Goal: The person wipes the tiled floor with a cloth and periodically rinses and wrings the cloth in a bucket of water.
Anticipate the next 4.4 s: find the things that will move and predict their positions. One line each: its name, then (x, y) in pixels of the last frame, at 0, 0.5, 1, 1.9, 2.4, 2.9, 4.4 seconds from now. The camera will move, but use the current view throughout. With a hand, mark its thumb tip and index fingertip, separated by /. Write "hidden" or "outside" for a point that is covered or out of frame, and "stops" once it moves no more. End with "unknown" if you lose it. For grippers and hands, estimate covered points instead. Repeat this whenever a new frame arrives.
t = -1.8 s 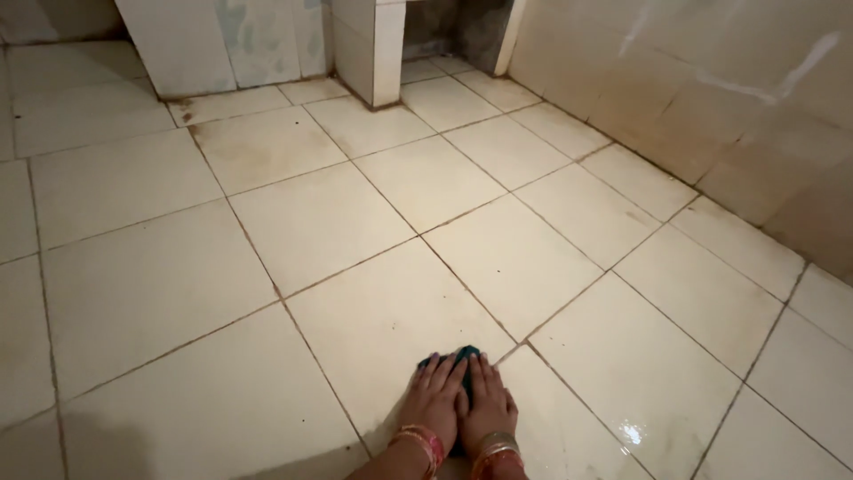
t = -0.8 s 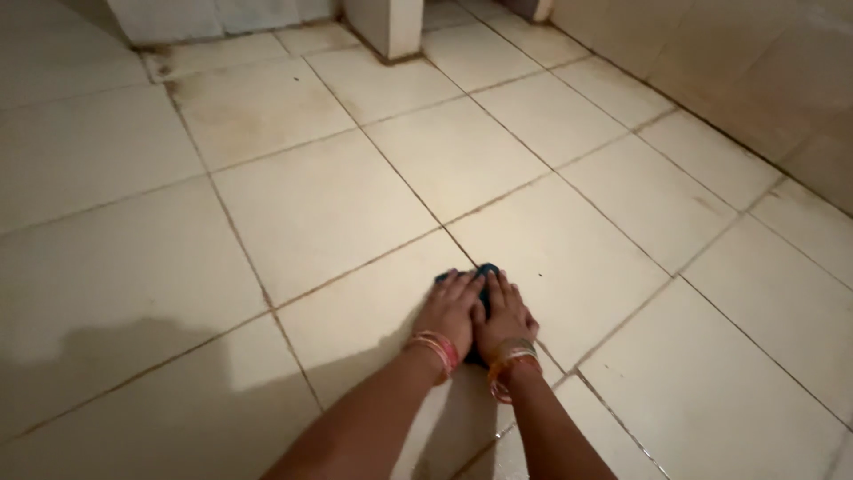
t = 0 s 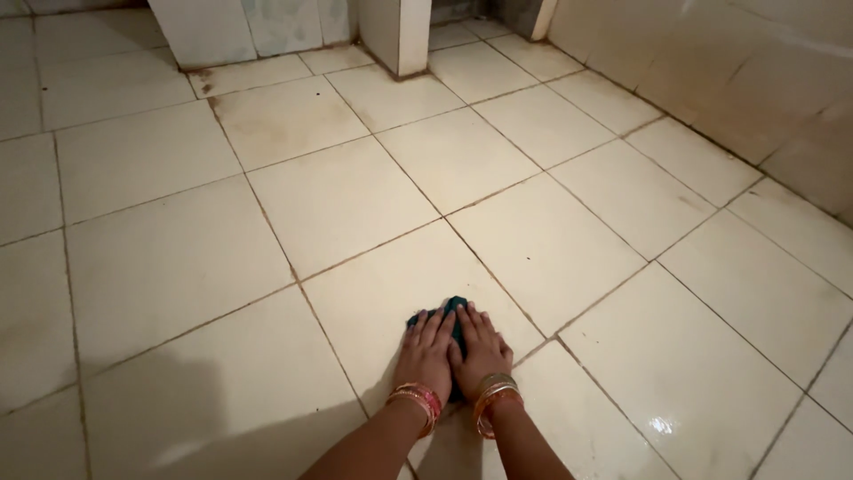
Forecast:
dark teal cloth: (454, 336) (457, 389) (489, 438) (593, 414) (608, 400) (611, 444) (657, 449)
left hand: (446, 343)/(450, 313) (447, 400)/(452, 363) (482, 452)/(489, 410) (590, 422)/(599, 389) (604, 403)/(614, 375) (606, 451)/(619, 418) (654, 458)/(664, 424)
right hand: (451, 344)/(461, 307) (453, 397)/(465, 355) (484, 453)/(503, 405) (587, 420)/(613, 389) (603, 408)/(626, 377) (606, 453)/(632, 421) (649, 460)/(677, 431)

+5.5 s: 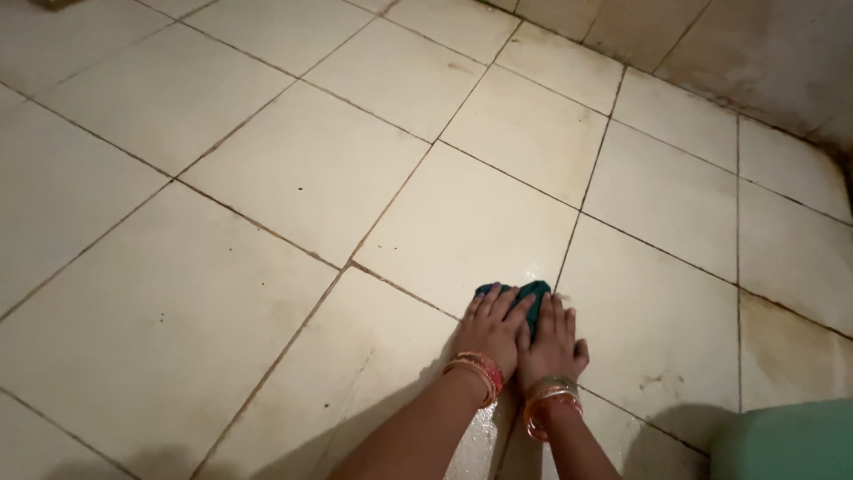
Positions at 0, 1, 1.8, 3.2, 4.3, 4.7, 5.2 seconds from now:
dark teal cloth: (526, 317) (496, 416) outside (489, 449) (516, 373) (521, 344) (503, 370)
left hand: (523, 325)/(529, 294) (487, 434)/(497, 394) (452, 479)/(468, 426) (447, 449)/(451, 465) (521, 383)/(525, 342) (525, 350)/(528, 313) (503, 383)/(508, 347)
right hand: (523, 324)/(549, 294) (486, 422)/(520, 383) (494, 474)/(505, 460) outside (523, 379)/(535, 346) (525, 346)/(536, 317) (505, 378)/(517, 347)

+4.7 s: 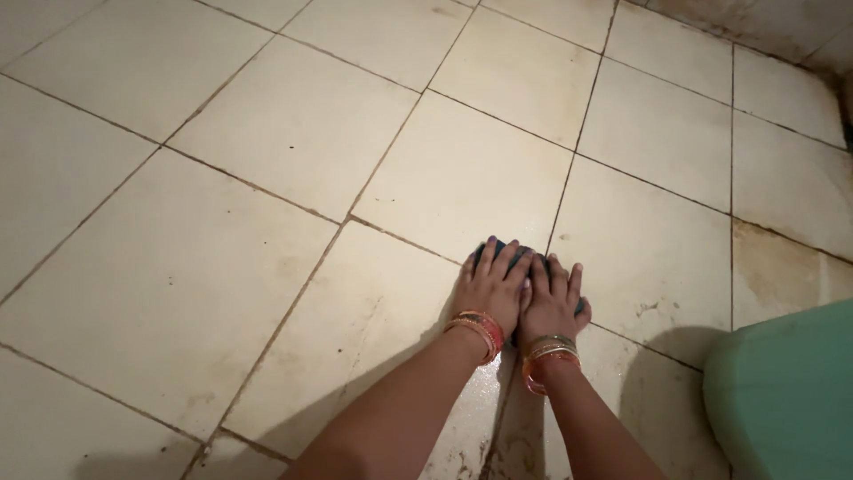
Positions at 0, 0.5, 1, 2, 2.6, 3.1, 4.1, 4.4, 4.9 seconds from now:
dark teal cloth: (522, 284) (506, 309) (473, 345) (448, 293) (437, 248) (412, 283) (414, 358) (415, 329) (431, 273)
left hand: (527, 289)/(528, 253) (507, 321)/(510, 287) (473, 366)/(475, 323) (447, 306)/(444, 268) (438, 260)/(433, 226) (412, 296)/(405, 258) (416, 381)/(406, 339) (416, 349)/(406, 306) (433, 286)/(427, 249)
right hand: (526, 286)/(536, 258) (508, 318)/(519, 288) (476, 356)/(486, 322) (448, 302)/(456, 269) (438, 258)/(445, 226) (413, 291)/(418, 258) (419, 377)/(420, 335) (419, 343)/(422, 306) (435, 284)/(441, 252)

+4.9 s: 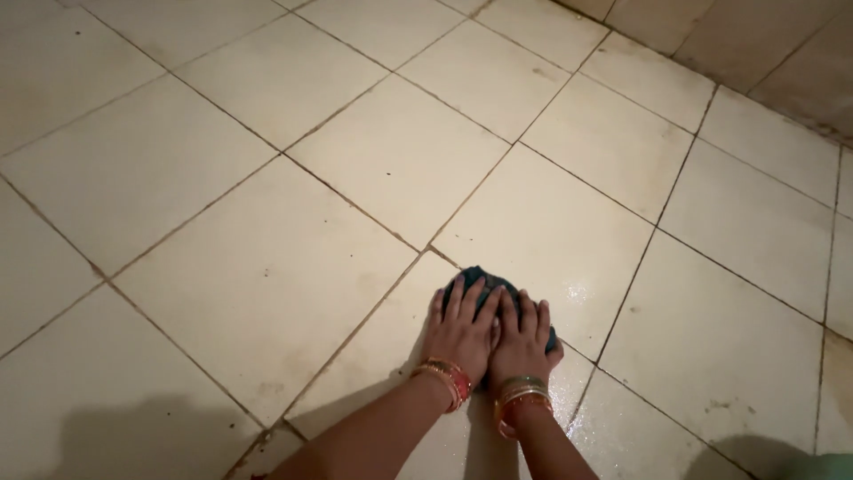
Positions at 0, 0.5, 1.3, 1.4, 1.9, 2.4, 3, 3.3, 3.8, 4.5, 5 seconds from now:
dark teal cloth: (494, 311) (502, 292) (473, 340) (466, 347) (436, 368) (438, 342) (441, 285) (439, 257) (429, 235) (410, 298) (378, 338)
left hand: (495, 324)/(495, 287) (502, 305)/(500, 269) (473, 357)/(470, 316) (465, 363)/(461, 323) (436, 387)/(430, 342) (438, 358)/(431, 318) (442, 295)/(438, 262) (438, 263)/(436, 231) (431, 240)/(428, 211) (412, 311)/(401, 276) (383, 357)/(365, 321)
right hand: (496, 322)/(505, 293) (504, 301)/(510, 272) (474, 349)/(482, 316) (466, 357)/(473, 322) (436, 379)/(442, 339) (439, 357)/(443, 317) (443, 293)/(449, 262) (440, 264)/(447, 235) (432, 241)/(438, 213) (414, 308)/(414, 273) (381, 355)/(380, 319)

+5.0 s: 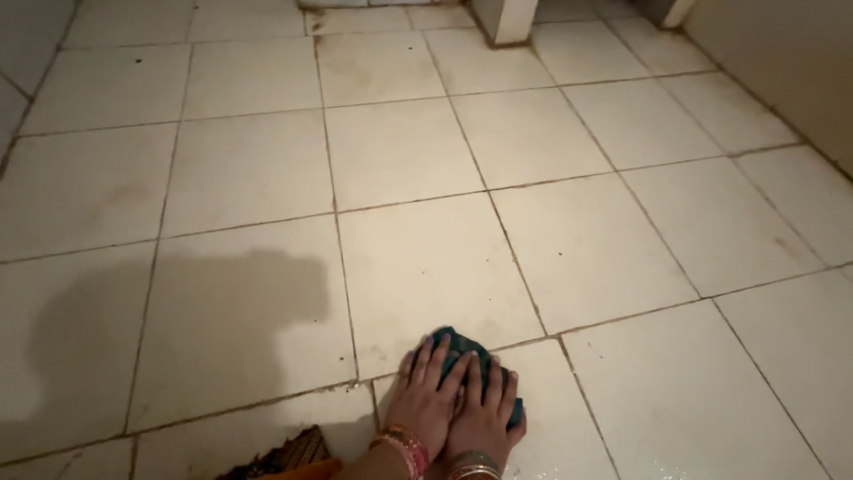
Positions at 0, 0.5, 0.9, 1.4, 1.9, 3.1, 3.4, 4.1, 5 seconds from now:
dark teal cloth: (464, 373) (474, 338) (482, 300) (478, 288) (469, 339) (410, 452) (419, 413) (432, 315) (408, 310)
left hand: (459, 391)/(463, 352) (473, 350)/(475, 314) (481, 310)/(484, 277) (476, 298)/(480, 267) (468, 352)/(472, 314) (401, 478)/(415, 430) (408, 436)/(425, 389) (427, 323)/(438, 290) (401, 317)/(409, 286)
right hand: (457, 388)/(474, 359) (471, 349)/(486, 320) (483, 305)/(495, 281) (480, 295)/(493, 270) (471, 347)/(486, 317) (409, 473)/(430, 430) (418, 433)/(441, 388) (437, 321)/(454, 290) (409, 315)/(426, 285)

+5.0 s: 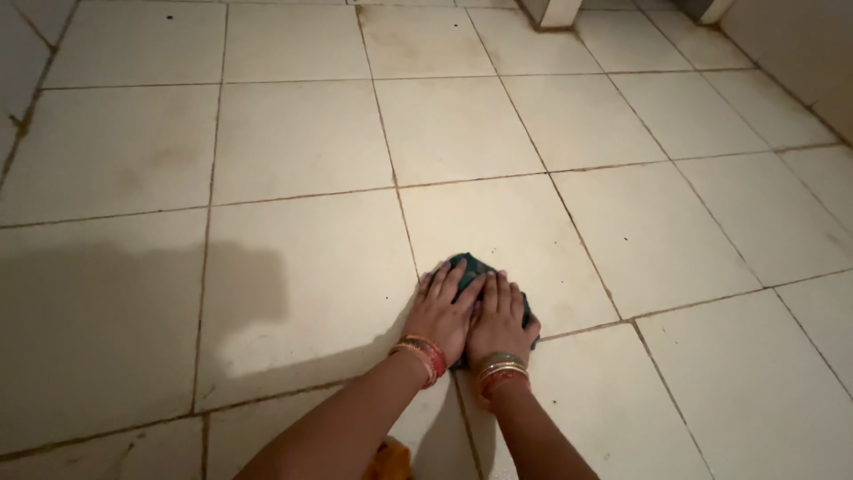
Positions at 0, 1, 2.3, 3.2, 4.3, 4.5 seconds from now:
dark teal cloth: (477, 299) (430, 380) (429, 319) (435, 296) (464, 410) (488, 438)
left hand: (473, 306)/(480, 274) (424, 401)/(428, 360) (421, 325)/(428, 290) (432, 305)/(437, 271) (463, 415)/(468, 382) (485, 418)/(488, 392)
right hand: (478, 304)/(493, 274) (430, 394)/(446, 355) (429, 322)/(444, 287) (439, 301)/(451, 269) (477, 425)/(484, 382) (501, 433)/(503, 399)

